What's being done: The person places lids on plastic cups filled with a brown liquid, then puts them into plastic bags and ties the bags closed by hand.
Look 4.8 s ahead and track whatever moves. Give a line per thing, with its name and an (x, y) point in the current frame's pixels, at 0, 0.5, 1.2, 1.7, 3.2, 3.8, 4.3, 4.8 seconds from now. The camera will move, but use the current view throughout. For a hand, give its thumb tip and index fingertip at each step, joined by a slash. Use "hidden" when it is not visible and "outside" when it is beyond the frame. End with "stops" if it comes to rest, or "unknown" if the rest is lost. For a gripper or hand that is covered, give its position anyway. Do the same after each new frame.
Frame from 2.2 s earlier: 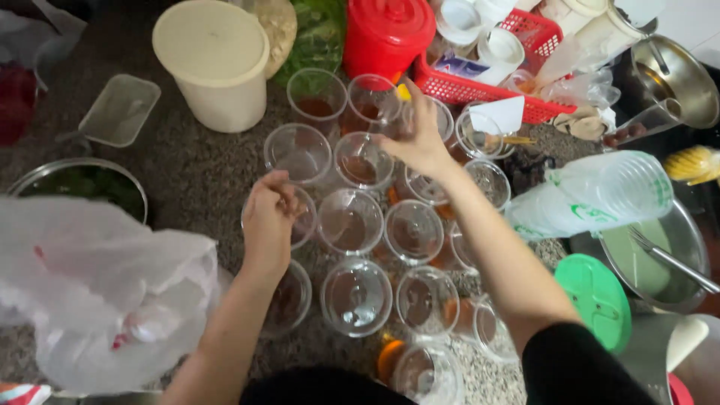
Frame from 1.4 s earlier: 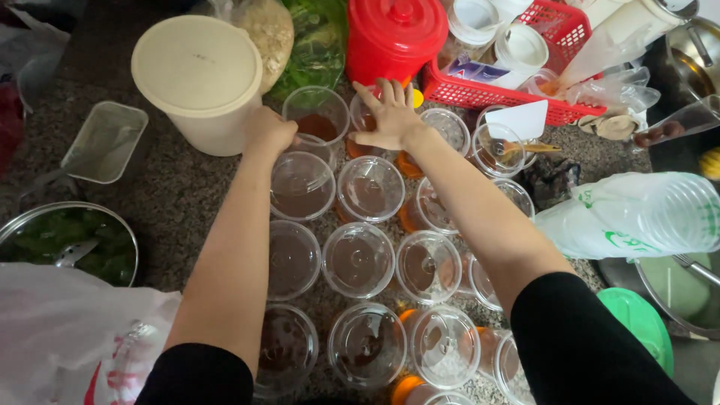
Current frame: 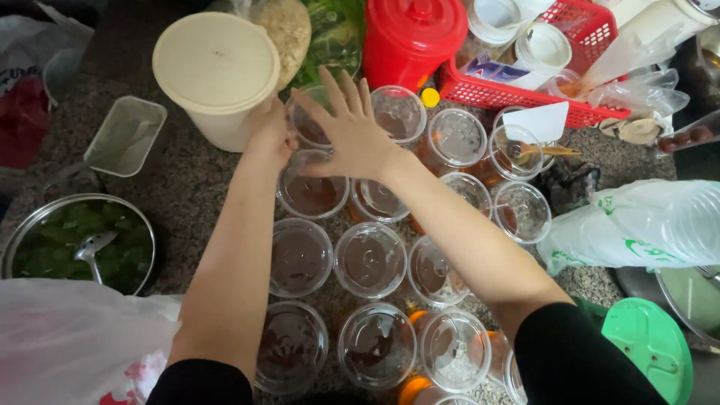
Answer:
clear plastic cup lid: (315, 121) (315, 113) (317, 109) (315, 110) (296, 193) stops
red-printed plastic bag of lids: (96, 347) (96, 347) (96, 347) (96, 347) (96, 347) (222, 260) (248, 329) outside
left hand: (274, 95)/(286, 100) (290, 104)/(292, 109) (299, 112)/(302, 116) (294, 113)/(287, 98) (149, 392)/outside (188, 370)/(196, 353) outside/(278, 392) outside
right hand: (301, 169)/(294, 87) (295, 145)/(309, 83) (305, 119)/(313, 79) (305, 122)/(314, 82) (234, 381)/(240, 297) (184, 365)/(178, 332) outside outside

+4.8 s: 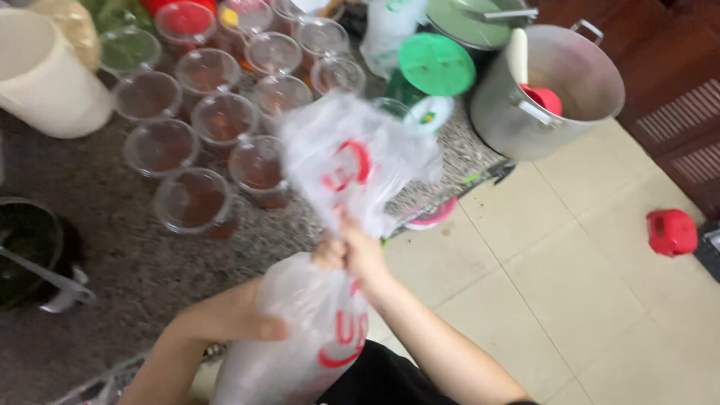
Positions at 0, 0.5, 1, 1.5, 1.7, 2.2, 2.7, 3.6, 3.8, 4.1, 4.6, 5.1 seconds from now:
red-printed plastic bag of lids: (309, 304) (473, 238) (533, 231) (655, 198) (677, 211) outside outside outside outside outside (658, 193) (590, 298)
left hand: (283, 333)/(312, 270) (454, 283)/(450, 221) (531, 254)/(534, 239) (648, 194)/(667, 190) (683, 215)/(705, 206) outside outside outside outside outside (668, 177)/(657, 175) (567, 296)/(554, 288)
right hand: (333, 225)/(329, 240) (473, 205)/(468, 217) (546, 188)/(548, 174) outside outside outside outside outside outside outside (656, 169)/(671, 148) (566, 276)/(575, 245)

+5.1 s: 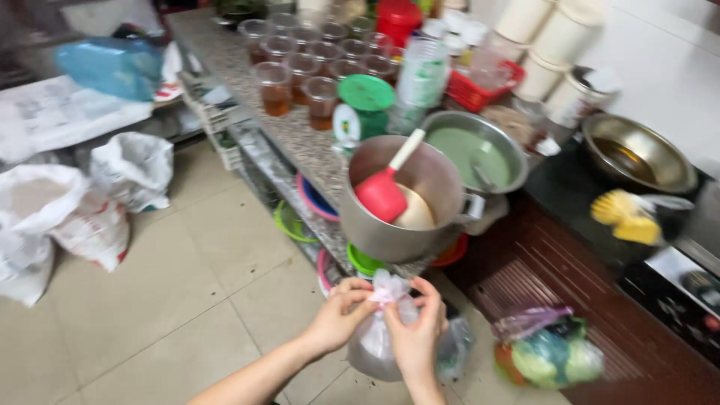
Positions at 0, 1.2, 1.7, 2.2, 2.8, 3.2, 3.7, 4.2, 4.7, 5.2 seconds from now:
red-printed plastic bag of lids: (380, 337) (255, 186) (290, 167) (291, 160) (249, 173) (220, 142) outside outside (83, 226) (15, 146)
green-printed sleeve of plastic cups: (420, 81) (420, 81) (420, 81) (434, 75) (449, 16) (275, 33) (94, 174) (67, 187) outside (35, 78)
left hand: (375, 308)/(379, 302) (239, 179)/(227, 165) (261, 144)/(263, 136) (275, 155)/(282, 153) (241, 158)/(249, 161) (177, 112)/(214, 128) outside/(43, 144) outside/(25, 159) (27, 208)/(61, 226) (63, 137)/(5, 141)
right hand: (392, 304)/(420, 281) (250, 159)/(253, 142) (396, 56)/(401, 56) (455, 49)/(451, 72) (473, 24)/(478, 18) (325, 32)/(324, 25) (127, 158)/(129, 141) (28, 131)/(28, 131) outside outside

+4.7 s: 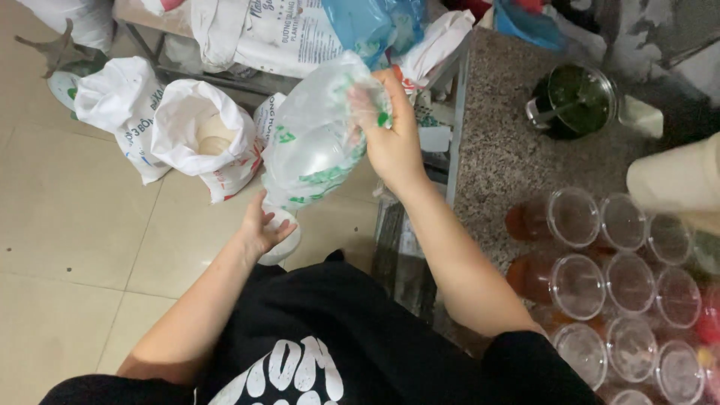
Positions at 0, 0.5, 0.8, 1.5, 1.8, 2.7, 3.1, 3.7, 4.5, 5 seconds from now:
red-printed plastic bag of lids: (277, 236) (298, 164) (306, 154) (331, 97) (331, 123) (281, 3) outside outside (284, 119) (295, 116)
green-printed sleeve of plastic cups: (321, 133) (381, 114) (394, 107) (390, 143) (372, 173) (321, 105) (452, 152) (313, 117) (339, 157) (337, 194)
left hand: (259, 192)/(267, 211) (338, 196)/(299, 141) (373, 206)/(343, 124) (374, 139)/(377, 128) (375, 184)/(367, 139) (359, 33)/(333, 27) (305, 7)/outside (327, 51)/(327, 33) (334, 144)/(332, 140) (323, 162)/(332, 158)
right hand: (346, 113)/(350, 88) (391, 66)/(395, 47) (426, 59)/(438, 29) (413, 110)/(431, 51) (378, 113)/(386, 104) (325, 157)/(313, 147) (278, 74)/(259, 71) (358, 69)/(365, 18) (342, 131)/(363, 106) (330, 140)/(335, 126)

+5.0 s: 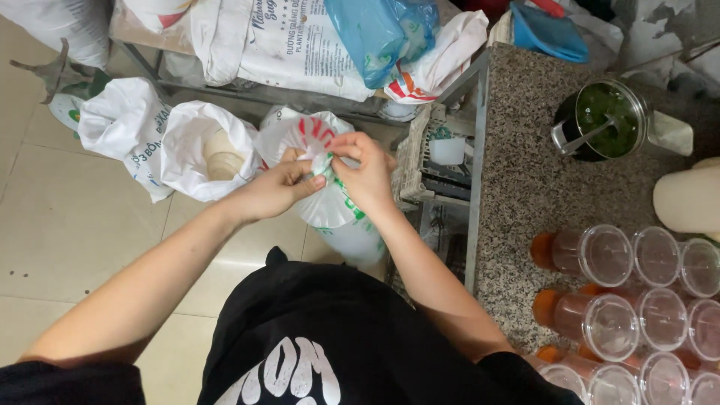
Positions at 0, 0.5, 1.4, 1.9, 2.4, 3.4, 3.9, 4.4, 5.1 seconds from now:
red-printed plastic bag of lids: (295, 137) (274, 138) (362, 26) (357, 88) (368, 117) (324, 62) (344, 55) (328, 70) (303, 65)
green-printed sleeve of plastic cups: (343, 211) (336, 189) (398, 96) outside (468, 35) (422, 0) outside (342, 19) outside
blue plastic bag of cup sleeves: (380, 36) (380, 36) (380, 36) (380, 36) (355, 1) (330, 4) outside (297, 18) outside
left hand: (325, 184)/(336, 178) (332, 180)/(334, 179) (391, 70)/(386, 69) (378, 67)/(375, 55) (392, 83)/(372, 78) outside outside (266, 17)/(269, 29) outside/(234, 2)
right hand: (332, 160)/(337, 145) (335, 174)/(343, 168) (402, 93)/(407, 67) outside/(539, 3) (510, 50)/(512, 57) (445, 3)/outside outside (375, 74)/(405, 50) outside

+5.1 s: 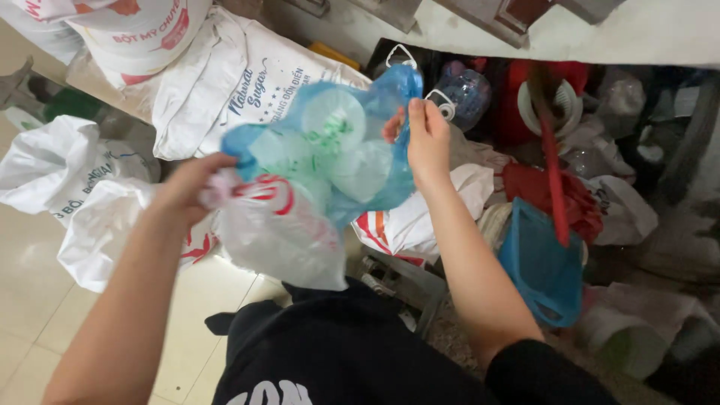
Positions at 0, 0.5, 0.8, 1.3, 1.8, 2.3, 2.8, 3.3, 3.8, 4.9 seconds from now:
red-printed plastic bag of lids: (279, 231) (289, 210) (347, 124) (402, 146) (415, 161) (413, 162) hidden hidden hidden hidden
green-printed sleeve of plastic cups: (362, 171) (356, 186) hidden hidden hidden hidden hidden hidden hidden hidden
blue plastic bag of cup sleeves: (332, 146) (327, 154) (335, 182) (363, 153) (367, 159) (382, 139) (373, 141) (355, 143) (378, 181) (287, 175)
left hand: (231, 159)/(231, 164) (236, 129)/(242, 125) (266, 53)/(260, 55) (385, 152)/(384, 142) (412, 171)/(418, 138) (402, 179)/(423, 129) (401, 173)/(403, 153) (380, 155)/(387, 140) (326, 212)/(310, 217) (235, 155)/(244, 151)
right hand: (415, 100)/(401, 115) (416, 123)/(406, 130) (411, 130)/(406, 129) (385, 166)/(416, 132) (427, 162)/(439, 165) (426, 158)/(427, 154) (412, 153)/(415, 151) (402, 140)/(398, 144) (445, 155)/(438, 154) (362, 77)/(357, 75)

